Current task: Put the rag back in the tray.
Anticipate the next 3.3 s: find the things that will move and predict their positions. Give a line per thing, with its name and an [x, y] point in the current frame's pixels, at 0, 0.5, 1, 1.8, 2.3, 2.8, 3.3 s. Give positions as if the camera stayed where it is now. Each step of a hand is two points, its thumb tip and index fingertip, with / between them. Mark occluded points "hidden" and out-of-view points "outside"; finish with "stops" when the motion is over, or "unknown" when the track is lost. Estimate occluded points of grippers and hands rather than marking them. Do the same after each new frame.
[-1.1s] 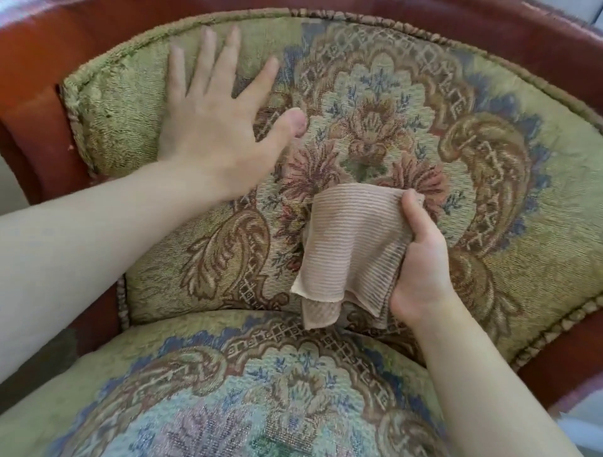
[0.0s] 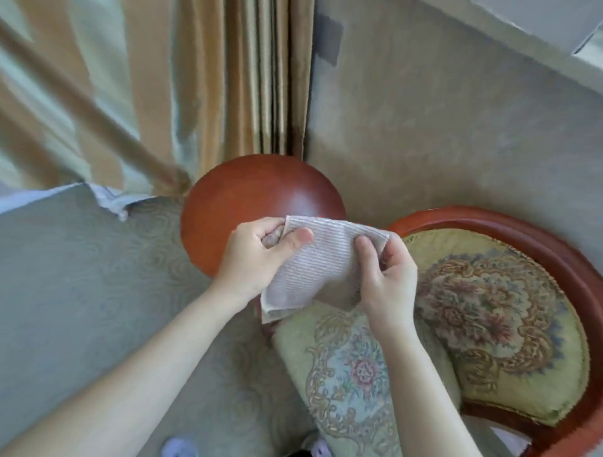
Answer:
beige ribbed rag: [322, 264] outside outside outside outside outside outside
left hand: [312, 223]/[292, 245] outside outside outside outside outside outside
right hand: [362, 239]/[357, 250] outside outside outside outside outside outside

